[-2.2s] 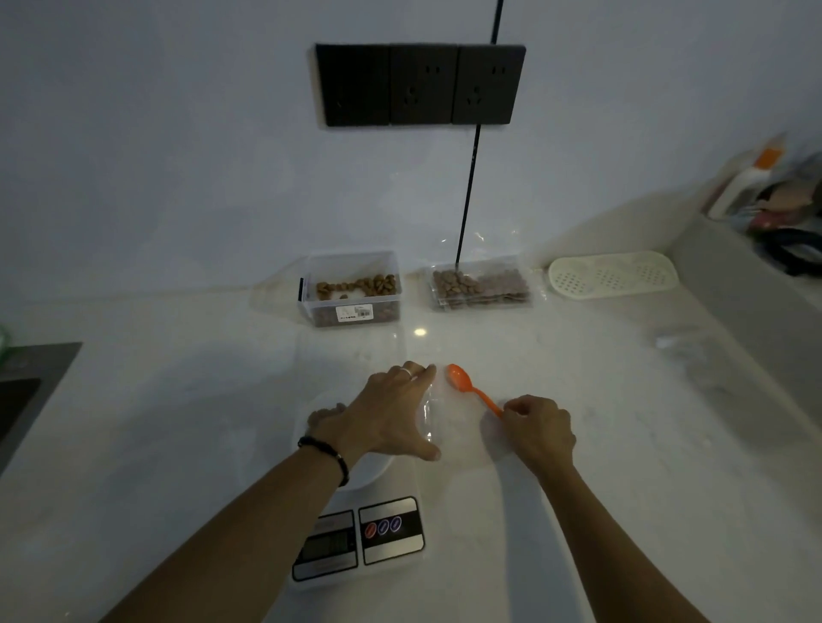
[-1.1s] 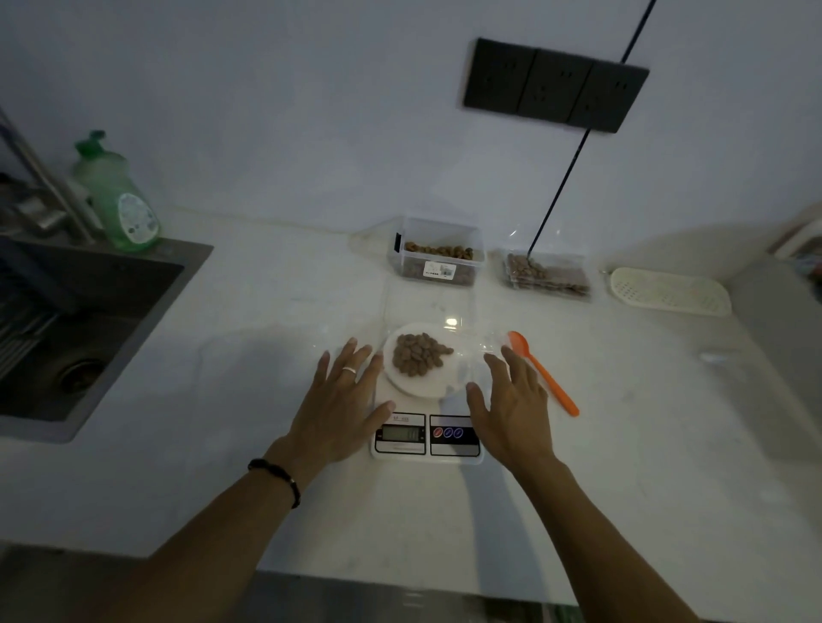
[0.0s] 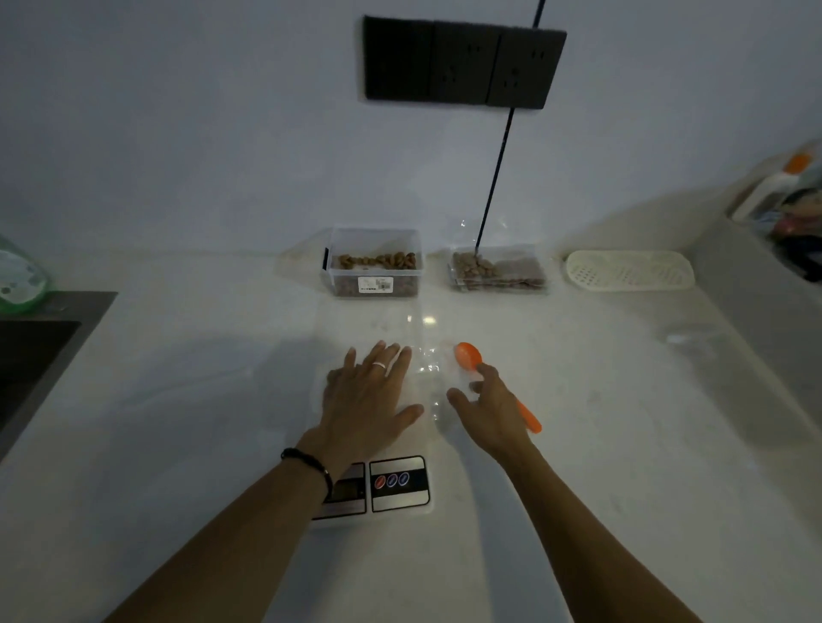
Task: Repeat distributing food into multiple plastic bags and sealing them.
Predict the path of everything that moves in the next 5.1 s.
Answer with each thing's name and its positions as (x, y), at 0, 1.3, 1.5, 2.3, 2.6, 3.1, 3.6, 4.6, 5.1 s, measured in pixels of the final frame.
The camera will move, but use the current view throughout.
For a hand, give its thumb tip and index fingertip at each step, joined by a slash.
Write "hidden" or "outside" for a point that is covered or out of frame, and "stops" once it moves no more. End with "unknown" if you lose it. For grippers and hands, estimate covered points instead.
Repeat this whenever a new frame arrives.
clear zip bag for nuts: (405, 382) (433, 318) (451, 308) (520, 260) (539, 261) (514, 262) (507, 269) stops
left hand: (423, 399)/(407, 339) (420, 233)/(423, 240) (433, 228)/(433, 235) (506, 198)/(514, 207) (526, 207)/(533, 209) (473, 208)/(481, 216) (473, 261)/(468, 236) (541, 295)/(528, 275) (671, 356)/(648, 335)
right hand: (449, 389)/(474, 365) (441, 228)/(451, 255) (473, 223)/(476, 248) (564, 186)/(555, 196) (556, 190)/(553, 203) (552, 264)/(553, 258) (536, 242)/(553, 230) (580, 300)/(595, 274) (713, 371)/(730, 350)

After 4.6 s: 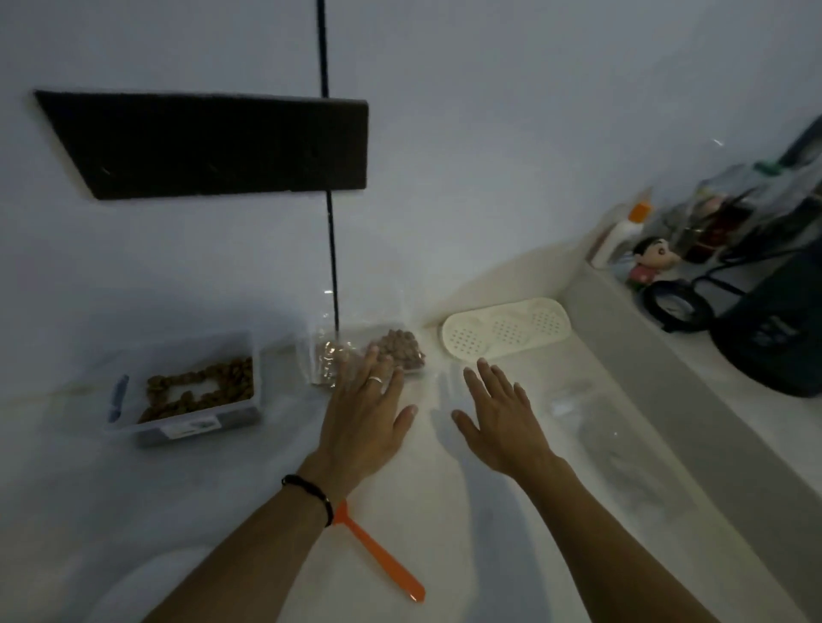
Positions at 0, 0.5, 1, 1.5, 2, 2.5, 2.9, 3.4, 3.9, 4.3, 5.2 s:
clear zip bag for nuts: hidden (596, 443) (589, 428) (588, 419) (559, 418) (301, 544) (162, 618) (183, 619) outside stops
left hand: (409, 407)/(392, 377) (559, 443)/(534, 414) (571, 421)/(540, 389) (565, 406)/(537, 395) (534, 425)/(541, 424) (255, 590)/(239, 557) outside/(69, 594) outside/(64, 590) outside outside outside
right hand: (454, 404)/(468, 362) (601, 447)/(614, 413) (622, 423)/(621, 398) (636, 412)/(622, 413) (584, 392)/(581, 382) (367, 510)/(366, 521) (257, 599)/(247, 613) (268, 583)/(291, 551) outside outside outside

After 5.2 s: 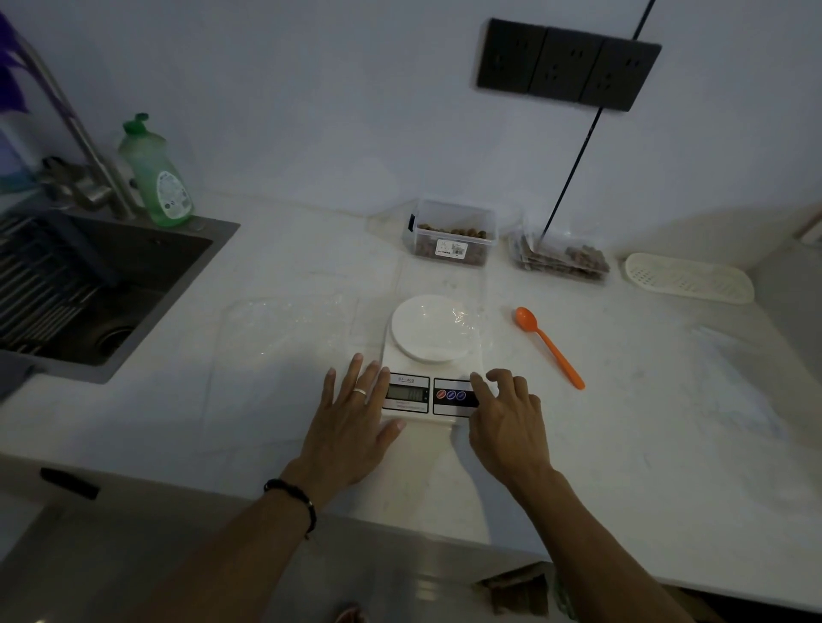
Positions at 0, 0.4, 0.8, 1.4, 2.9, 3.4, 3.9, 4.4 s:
orange plastic spoon: (550, 347) (550, 347) (550, 347) (550, 347) (550, 347) (554, 331) (535, 251) (485, 220)
clear zip bag for nuts: (439, 326) (439, 326) (439, 326) (452, 309) (474, 305) (469, 303) (450, 262) (401, 223)
left hand: (398, 419)/(377, 380) (402, 412)/(379, 372) (431, 348)/(413, 306) (474, 345)/(461, 275) (507, 312)/(491, 265) (513, 303)/(490, 256) (491, 264)/(468, 219) (437, 224)/(416, 189)
right hand: (473, 422)/(477, 387) (474, 405)/(482, 373) (495, 351)/(503, 329) (486, 313)/(478, 308) (516, 281)/(521, 304) (533, 321)/(545, 328) (536, 255)/(526, 263) (494, 229)/(485, 235)

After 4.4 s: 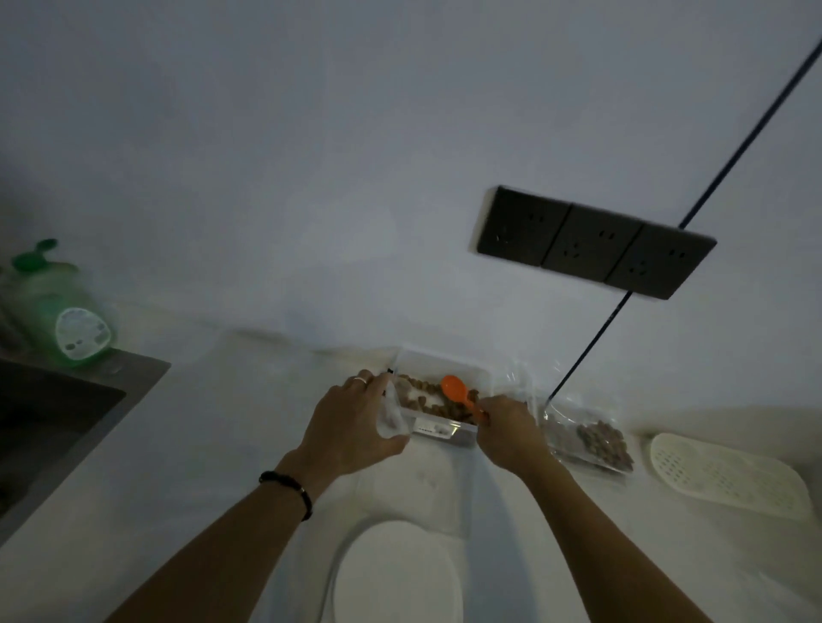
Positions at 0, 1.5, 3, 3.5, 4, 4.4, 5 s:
orange plastic spoon: (479, 412) (453, 383) (465, 390) (446, 374) (495, 392) (469, 412) (468, 400)
clear zip bag for nuts: (366, 419) (374, 404) (346, 404) (376, 398) (372, 407) (359, 407) (356, 406)
left hand: (413, 430)/(391, 368) (430, 406)/(401, 350) (410, 410)/(385, 356) (429, 399)/(397, 341) (422, 409)/(396, 347) (415, 414)/(390, 356) (408, 411)/(385, 353)
right hand: (489, 425)/(478, 427) (467, 386)/(457, 385) (484, 405)/(470, 395) (466, 376)/(444, 375) (506, 396)/(493, 394) (486, 413)/(467, 416) (488, 412)/(478, 405)

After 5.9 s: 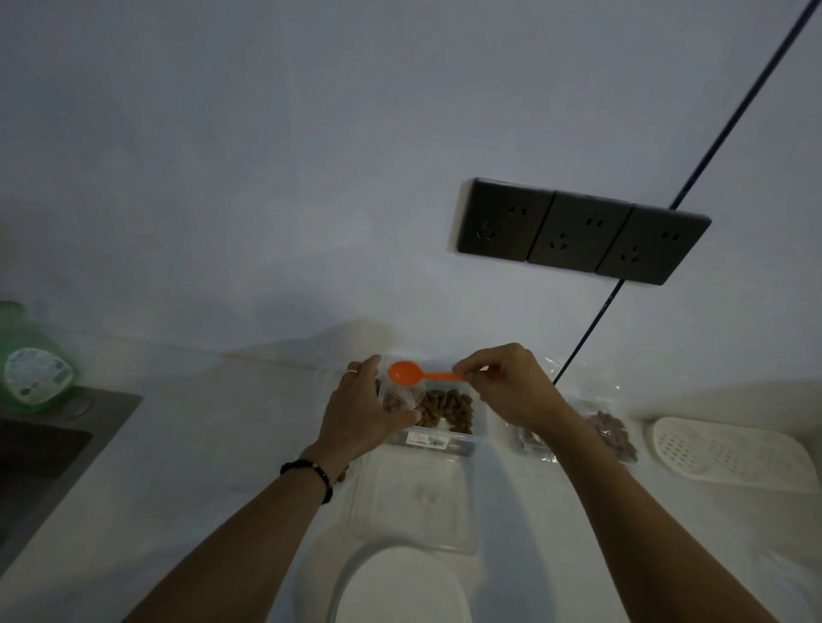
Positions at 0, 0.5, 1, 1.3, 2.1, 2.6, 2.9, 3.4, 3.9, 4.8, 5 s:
orange plastic spoon: (444, 376) (471, 401) (443, 419) (456, 403) (432, 378) (540, 394) (586, 578) outside outside stops
clear zip bag for nuts: (366, 426) (351, 420) (328, 421) (339, 420) (360, 420) (388, 444) (437, 572) outside (457, 617) outside outside
left hand: (422, 411)/(380, 352) (404, 415)/(369, 358) (390, 425)/(359, 364) (396, 424)/(368, 367) (415, 405)/(370, 345) (452, 452)/(408, 362) (524, 619)/(490, 474) outside/(540, 559) outside/(448, 550) outside outside
right hand: (473, 375)/(450, 372) (488, 398)/(468, 399) (459, 423)/(446, 417) (479, 415)/(466, 405) (459, 372)/(433, 372) (575, 417)/(561, 399) (629, 618)/(616, 607) outside outside/(523, 616) outside outside

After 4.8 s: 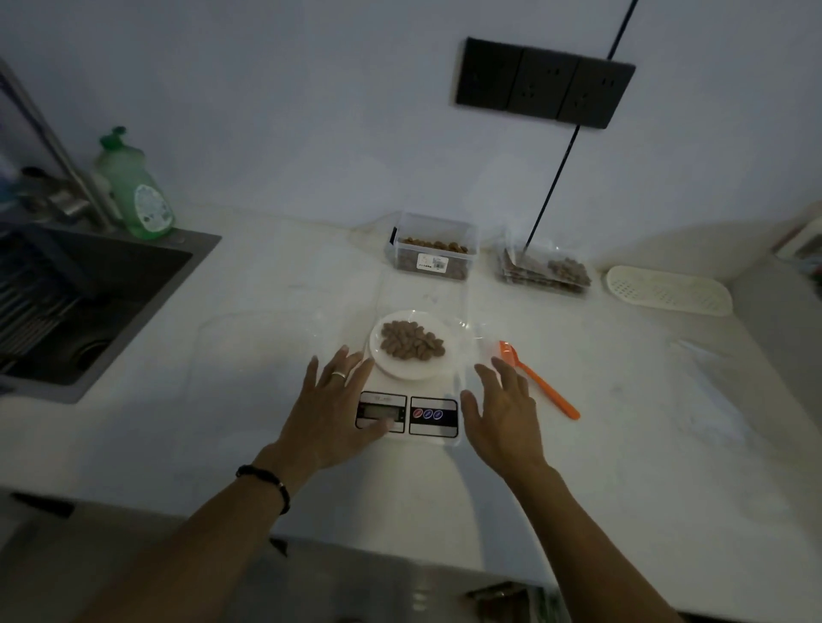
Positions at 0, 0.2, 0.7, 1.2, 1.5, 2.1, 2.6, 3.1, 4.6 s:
clear zip bag for nuts: (433, 343) (433, 343) (433, 343) (450, 345) (438, 344) (452, 312) (506, 264) (529, 257) (555, 255)
left hand: (393, 417)/(367, 354) (390, 438)/(361, 366) (392, 439)/(367, 367) (443, 359)/(435, 314) (480, 346)/(483, 294) (490, 262)/(490, 267) (523, 226)/(527, 226) (554, 204)/(553, 210) (536, 231)/(533, 219)
right hand: (466, 391)/(479, 367) (462, 404)/(477, 375) (458, 407)/(473, 380) (502, 362)/(516, 348) (487, 352)/(512, 342) (506, 279)/(499, 287) (534, 230)/(540, 241) (571, 214)/(572, 231) (616, 259)/(613, 263)

